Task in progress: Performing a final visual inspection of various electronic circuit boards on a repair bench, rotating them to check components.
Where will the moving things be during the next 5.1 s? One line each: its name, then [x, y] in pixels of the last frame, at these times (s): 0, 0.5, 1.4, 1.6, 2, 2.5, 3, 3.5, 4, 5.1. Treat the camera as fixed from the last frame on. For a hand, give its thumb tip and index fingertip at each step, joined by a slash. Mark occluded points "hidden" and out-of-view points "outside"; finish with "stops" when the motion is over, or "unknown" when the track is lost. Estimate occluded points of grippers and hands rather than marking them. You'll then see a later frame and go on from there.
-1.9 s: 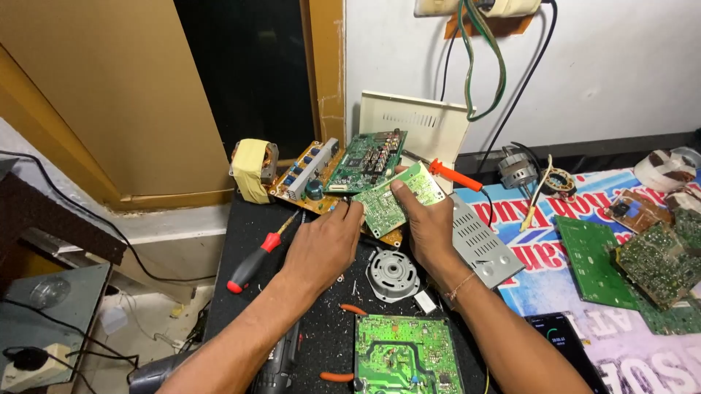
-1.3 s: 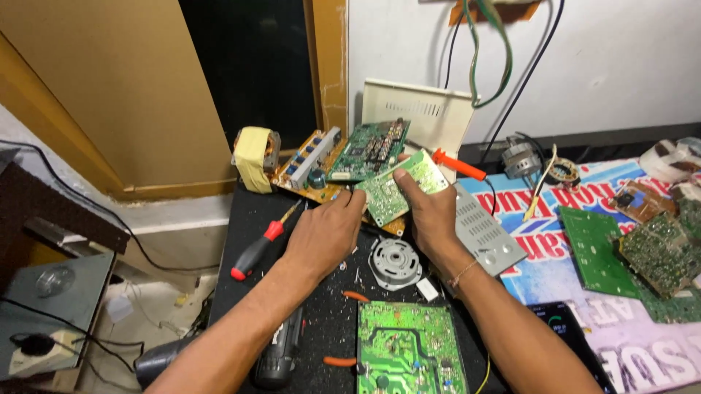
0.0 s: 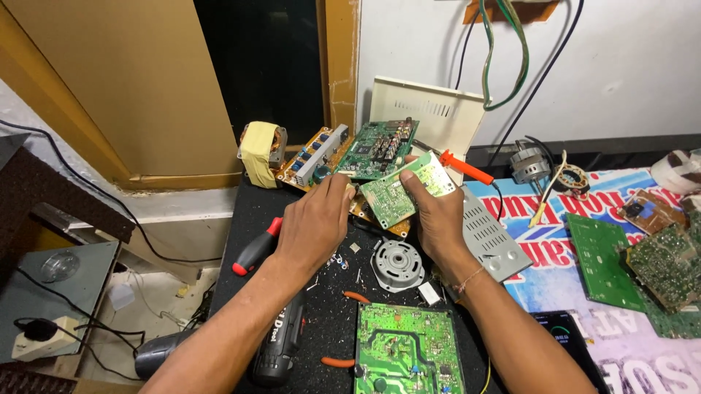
small yellow-handled cutters: [352, 192] [357, 200] [359, 201] [363, 204] [362, 205] [360, 196] [356, 193] stops
left hand: [353, 190]/[344, 194] [354, 199]/[351, 201] [360, 203]/[352, 199] [362, 206]/[359, 202] [361, 208]/[357, 213] [366, 212]/[361, 217] [365, 213]/[360, 216] [364, 215]/[362, 216] stops

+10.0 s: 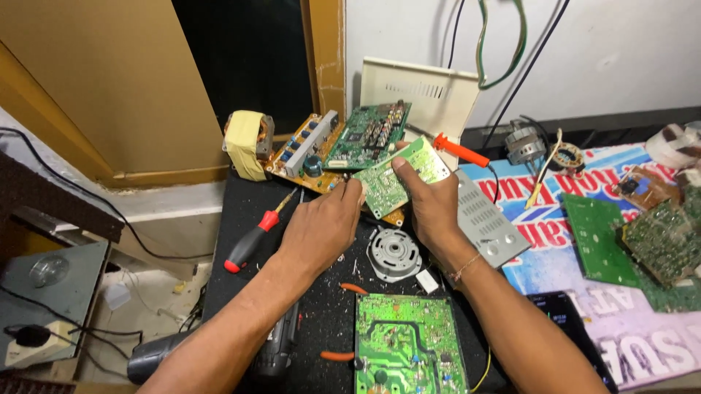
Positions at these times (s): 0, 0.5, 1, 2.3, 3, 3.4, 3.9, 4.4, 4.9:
small yellow-handled cutters: [354, 186] [352, 185] [345, 183] [341, 190] [341, 191] [340, 191] [339, 194] [348, 184] [352, 191]
left hand: [361, 198]/[354, 202] [358, 200]/[354, 202] [348, 186]/[336, 186] [347, 207]/[330, 200] [338, 211]/[330, 203] [337, 213]/[331, 202] [338, 210]/[330, 202] [363, 204]/[358, 204] [354, 197]/[348, 194]

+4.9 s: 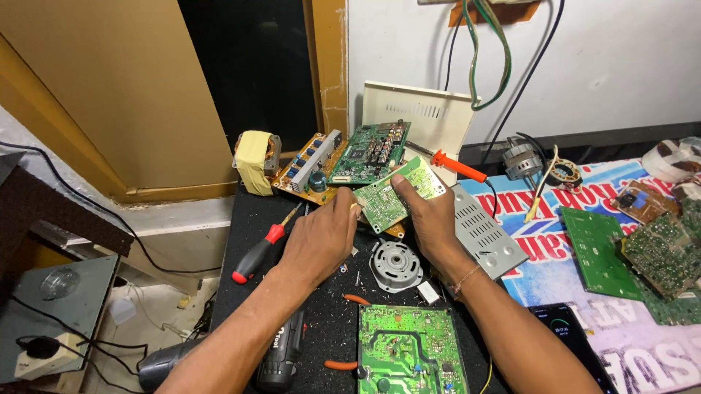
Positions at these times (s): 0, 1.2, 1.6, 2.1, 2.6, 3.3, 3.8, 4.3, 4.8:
small yellow-handled cutters: [355, 205] [349, 197] [348, 196] [349, 195] [349, 194] [350, 194] [346, 192] [336, 192] [340, 204]
left hand: [356, 210]/[351, 207] [356, 214]/[353, 219] [354, 213]/[353, 218] [352, 211]/[353, 213] [351, 212]/[354, 213] [352, 213]/[352, 213] [352, 208]/[348, 208] [345, 196]/[332, 189] [344, 209]/[333, 205]

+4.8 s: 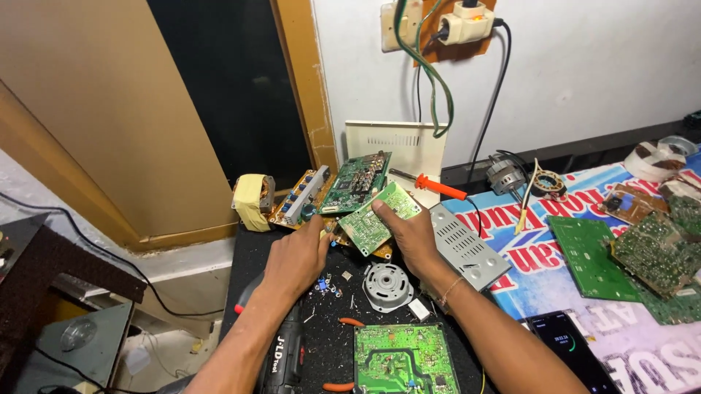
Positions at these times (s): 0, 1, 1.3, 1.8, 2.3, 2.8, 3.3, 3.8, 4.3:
left hand: [329, 237]/[320, 235] [348, 241]/[332, 233] [342, 229]/[331, 234] [337, 234]/[325, 239] [322, 222]/[311, 228] [323, 228]/[313, 225] [325, 234]/[328, 231] [337, 234]/[337, 232] [333, 233]/[328, 228]
right hand: [377, 210]/[390, 194] [361, 208]/[377, 189] stops

